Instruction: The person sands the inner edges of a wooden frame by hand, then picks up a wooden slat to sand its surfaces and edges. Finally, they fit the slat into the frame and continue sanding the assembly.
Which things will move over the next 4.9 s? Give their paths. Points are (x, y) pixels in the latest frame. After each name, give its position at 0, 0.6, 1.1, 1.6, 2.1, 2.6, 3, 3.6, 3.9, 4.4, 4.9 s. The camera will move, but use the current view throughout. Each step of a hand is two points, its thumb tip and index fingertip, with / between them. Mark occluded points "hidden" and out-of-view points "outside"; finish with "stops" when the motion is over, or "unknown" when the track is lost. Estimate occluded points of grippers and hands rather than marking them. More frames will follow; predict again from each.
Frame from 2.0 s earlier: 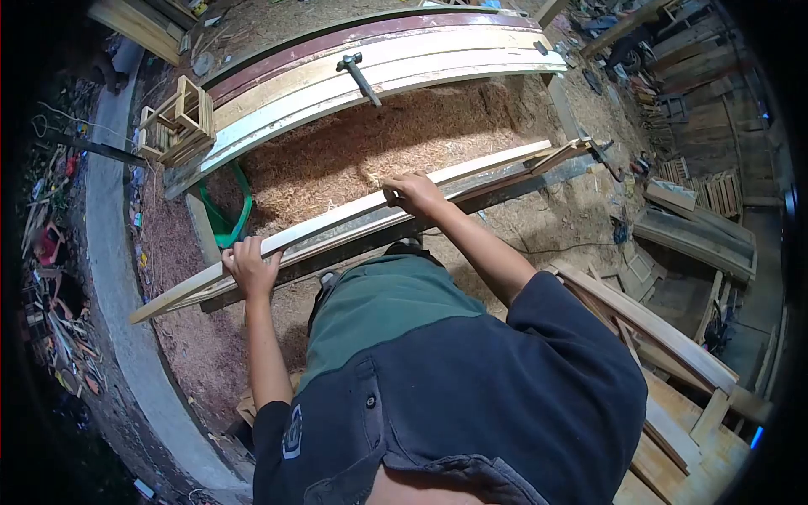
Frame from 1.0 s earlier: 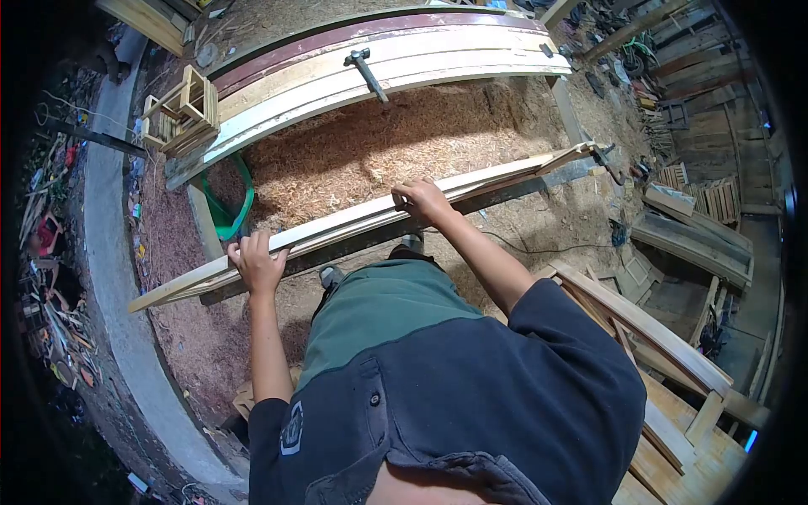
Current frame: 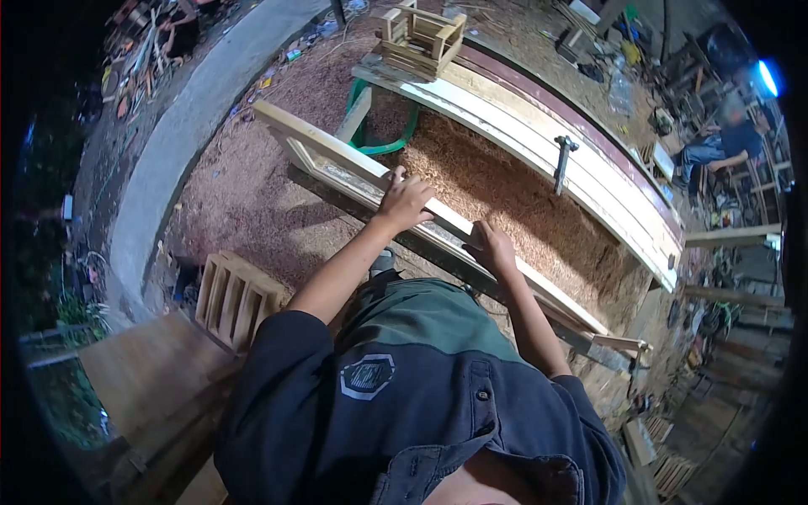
long rectangular wooden frame: (444, 217) (422, 207) (409, 191) (409, 184) (397, 167) (388, 169) (407, 179) (457, 217) (455, 222) stops
left hand: (430, 217)/(431, 197) (397, 198)/(399, 168) (377, 185)/(364, 167) (374, 181)/(360, 162) (373, 170)/(357, 151) (359, 171)/(347, 153) (363, 174)/(350, 151) (366, 177)/(353, 160) (368, 184)/(354, 165) stops
right hand: (468, 246)/(477, 228) (459, 240)/(471, 233) (456, 233)/(470, 227) (468, 221)/(462, 196) (470, 214)/(464, 189) (462, 223)/(459, 191) (474, 216)/(461, 193) (472, 232)/(458, 204) (472, 241)/(460, 210) stops

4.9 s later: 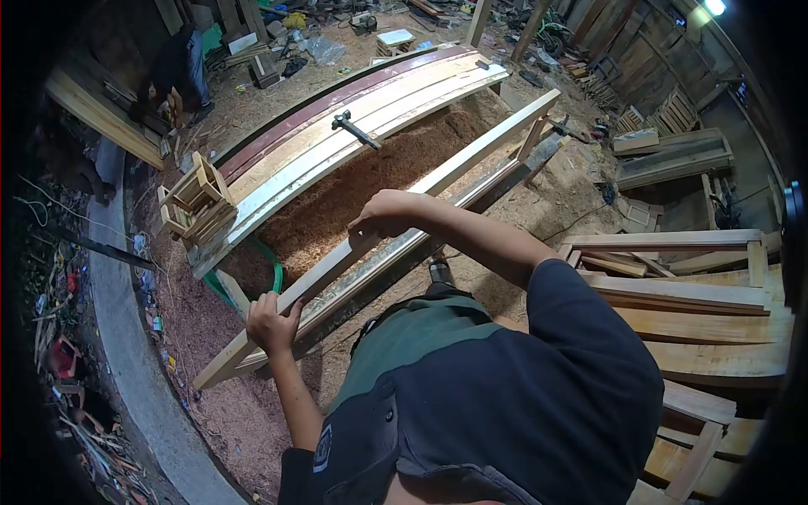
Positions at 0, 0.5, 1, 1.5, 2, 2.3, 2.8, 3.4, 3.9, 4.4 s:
long rectangular wooden frame: (357, 246) (367, 237) (397, 211) (440, 175) (480, 148) (482, 148) (497, 133) (540, 107) (514, 125) (511, 126)
left hand: (300, 301)/(278, 305) (299, 304)/(293, 286) (297, 304)/(293, 287) (299, 299)/(292, 285) (480, 163)/(464, 135) (473, 156)/(473, 142) (477, 155)/(470, 141) (546, 110)/(537, 103) stops
right hand: (381, 234)/(352, 235) (385, 233)/(364, 227) (478, 167)/(464, 138) (495, 143)/(489, 136) (501, 136)/(501, 131) (515, 132)/(506, 114) (544, 109)/(536, 98) (568, 79)/(566, 69) (544, 130)/(540, 115) (532, 132)/(536, 118)

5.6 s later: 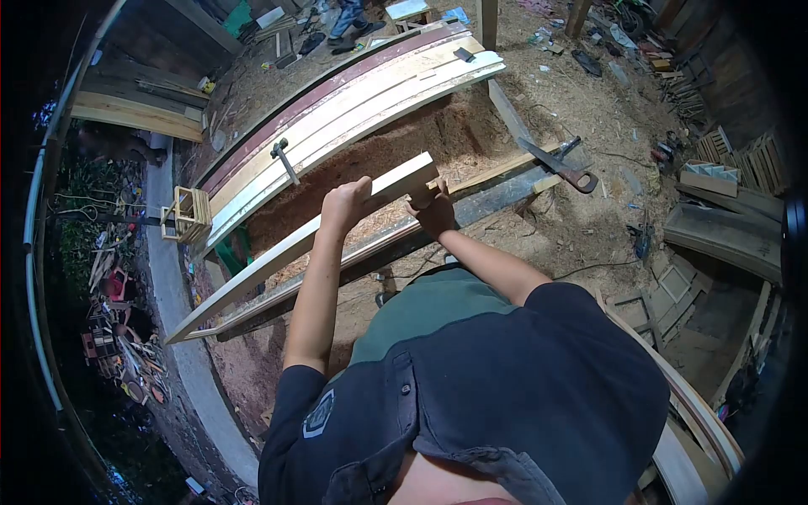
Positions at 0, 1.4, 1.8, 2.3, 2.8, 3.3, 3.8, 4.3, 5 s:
long rectangular wooden frame: (289, 249) (288, 247) (298, 238) (316, 233) (310, 238) (307, 239) (311, 243) (311, 241) (283, 254)
left hand: (382, 197)/(361, 194) (406, 190)/(385, 177) (409, 191)/(386, 180) (408, 199)/(394, 183) (411, 201)/(387, 190) (411, 200)/(386, 190) (414, 206)/(397, 193) (413, 206)/(396, 194) (332, 265)/(301, 233)
right hand: (406, 204)/(430, 182) (407, 204)/(429, 181) (424, 197)/(430, 179) (426, 181)/(413, 183) (426, 182)/(416, 179) (443, 172)/(432, 158) (396, 146)/(412, 148) (405, 150)/(413, 155) (366, 218)/(360, 197)

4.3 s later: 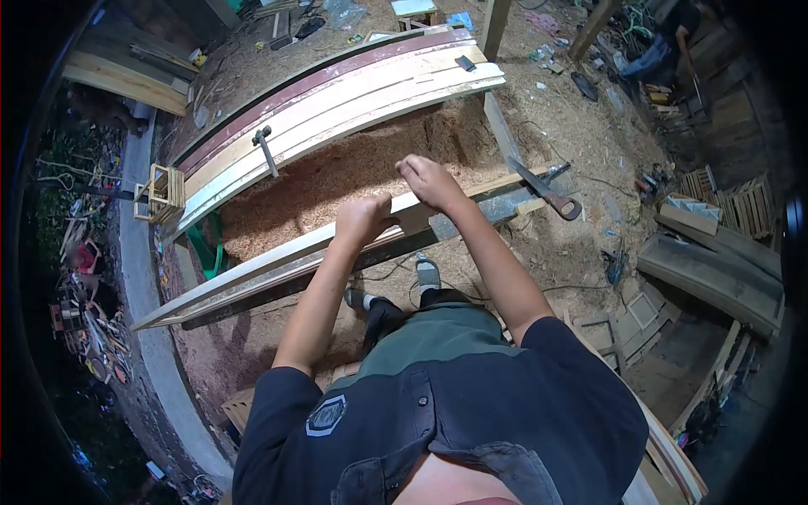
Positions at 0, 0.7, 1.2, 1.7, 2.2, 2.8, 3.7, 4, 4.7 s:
long rectangular wooden frame: (289, 250) (258, 260) (217, 287) (189, 302) (183, 307) (178, 306) (163, 313) (171, 309) (171, 310)
left hand: (397, 223)/(381, 208) (308, 275)/(279, 240) (236, 282)/(224, 269) (190, 302)/(180, 293) (190, 310)/(178, 300) (169, 317)/(164, 308) (149, 311)/(149, 309) stops
right hand: (398, 166)/(405, 170) (348, 231)/(344, 209) (295, 242)/(306, 227) (244, 279)/(245, 267) (203, 295)/(201, 289) (186, 301)/(189, 294) (162, 298)/(166, 294) (169, 285)/(172, 280) (168, 288)/(169, 287)

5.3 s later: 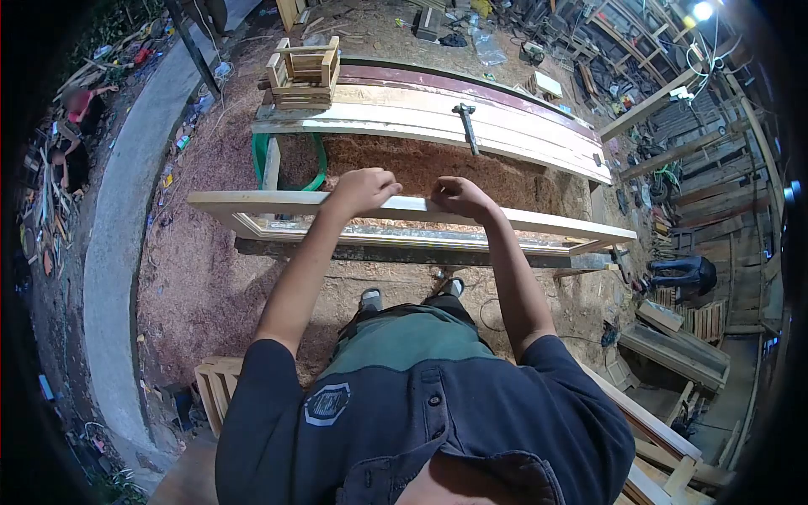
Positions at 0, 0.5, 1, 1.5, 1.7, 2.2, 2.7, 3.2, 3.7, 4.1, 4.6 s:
long rectangular wooden frame: (412, 207) (417, 207) (384, 205) (378, 206) (382, 207) (381, 209) (385, 211) stops
left hand: (395, 187)/(387, 187) (410, 185)/(404, 186) (315, 187)/(312, 185) (324, 190)/(320, 192) (325, 191)/(319, 195) (317, 187)/(314, 188) (322, 188)/(321, 188) (324, 193)/(321, 194) (339, 202)/(339, 195) (356, 204)/(344, 199) (368, 200)/(362, 198)
right hand: (433, 200)/(433, 199) (460, 154)/(469, 148) (403, 193)/(410, 191) (390, 201)/(402, 201) (391, 201)/(405, 205) stops

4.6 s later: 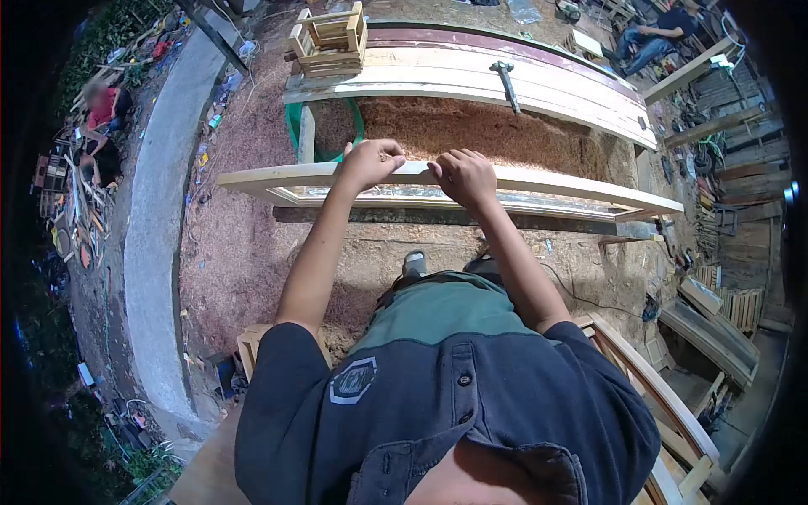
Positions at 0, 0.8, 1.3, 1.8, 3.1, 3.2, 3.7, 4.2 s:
long rectangular wooden frame: (424, 173) (437, 166) (458, 149) (459, 146) (448, 152) (450, 153) (470, 146) (473, 125)
left hand: (403, 161)/(397, 159) (330, 223)/(330, 226) (415, 207)/(419, 215) (447, 198)/(447, 210) (457, 197)/(451, 215) (458, 198)/(453, 213) (472, 192)/(468, 196) (444, 221)/(451, 204)
right hand: (432, 165)/(444, 167) (454, 171)/(464, 156) (469, 157)/(465, 136) (486, 152)/(482, 133) (492, 157)/(479, 132) (499, 157)/(486, 135) (518, 154)/(510, 132) (524, 135)/(531, 119)

